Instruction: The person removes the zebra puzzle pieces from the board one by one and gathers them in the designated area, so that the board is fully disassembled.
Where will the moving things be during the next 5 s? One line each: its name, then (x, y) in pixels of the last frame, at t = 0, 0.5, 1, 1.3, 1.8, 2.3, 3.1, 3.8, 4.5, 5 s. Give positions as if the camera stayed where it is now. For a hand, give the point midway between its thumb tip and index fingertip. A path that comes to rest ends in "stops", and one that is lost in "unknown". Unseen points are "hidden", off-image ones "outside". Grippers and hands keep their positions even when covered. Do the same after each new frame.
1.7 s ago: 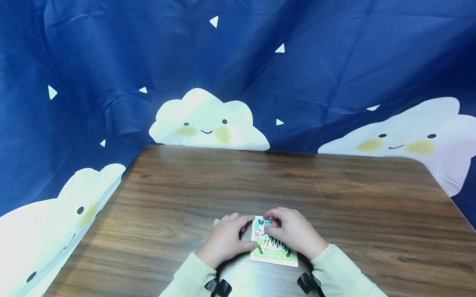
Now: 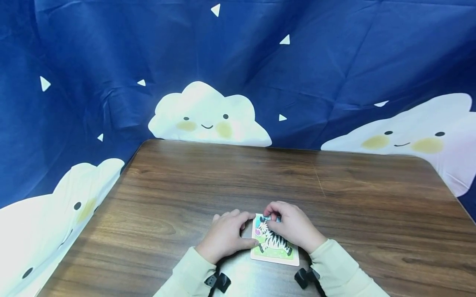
blue corner puzzle piece with zebra ear: (262, 221) (262, 222) (262, 222) (264, 219) (268, 217) (280, 210) (311, 194) (321, 186) (331, 177) (329, 180)
right hand: (273, 220) (272, 220) (272, 219) (275, 216) (278, 213) (291, 206) (320, 192) (330, 184) (338, 176) (337, 174)

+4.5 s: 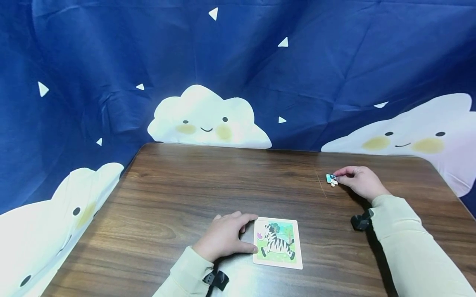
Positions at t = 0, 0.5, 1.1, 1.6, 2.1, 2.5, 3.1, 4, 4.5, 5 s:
right hand: (339, 177) (338, 176) (345, 171) (344, 181) (318, 188) (291, 204) (272, 228) (271, 230) (280, 224) (281, 225)

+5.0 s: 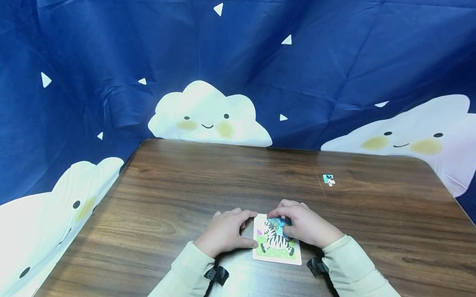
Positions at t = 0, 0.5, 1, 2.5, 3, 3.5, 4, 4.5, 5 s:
teal edge puzzle piece with zebra mane: (275, 223) (276, 220) (288, 207) (339, 184) (354, 181) stops
right hand: (281, 222) (283, 216) (297, 204) (350, 180) (363, 177) (365, 175) (368, 176) (350, 186) (320, 201)

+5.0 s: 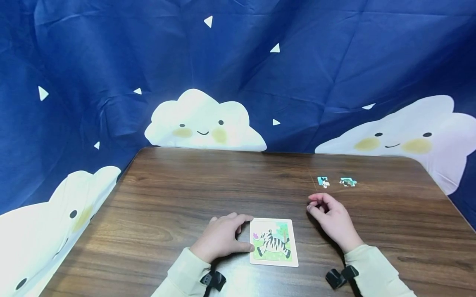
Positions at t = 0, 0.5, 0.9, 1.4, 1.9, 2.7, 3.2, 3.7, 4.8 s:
green corner puzzle piece: (283, 229) (283, 229) (283, 229) (283, 229) (283, 229) (283, 229) (281, 230) (282, 228) (324, 204)
right hand: (314, 203) (289, 227) (288, 232) (285, 237) (287, 236) (288, 231) (289, 231) (290, 227) (333, 202)

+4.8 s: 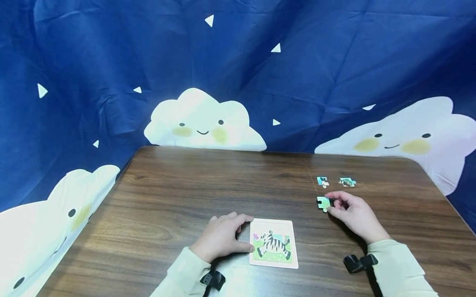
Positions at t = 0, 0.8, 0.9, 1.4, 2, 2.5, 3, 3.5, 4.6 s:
green corner puzzle piece: (324, 204) (358, 188) (361, 186) (368, 183) stops
right hand: (332, 202) (367, 187) (369, 185) (375, 181) (380, 180) (383, 186) (350, 178) (285, 210) (273, 239)

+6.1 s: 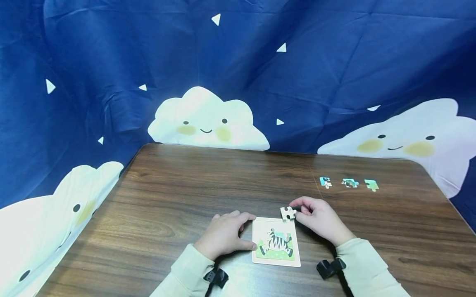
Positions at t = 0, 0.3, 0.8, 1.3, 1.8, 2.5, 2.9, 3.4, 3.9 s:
puzzle piece with pink zebra muzzle: (288, 213) (301, 206) (321, 200) (330, 199) stops
right hand: (298, 211) (312, 204) (333, 198) (341, 197) (342, 195) (338, 197) (327, 197) (296, 222) (281, 239)

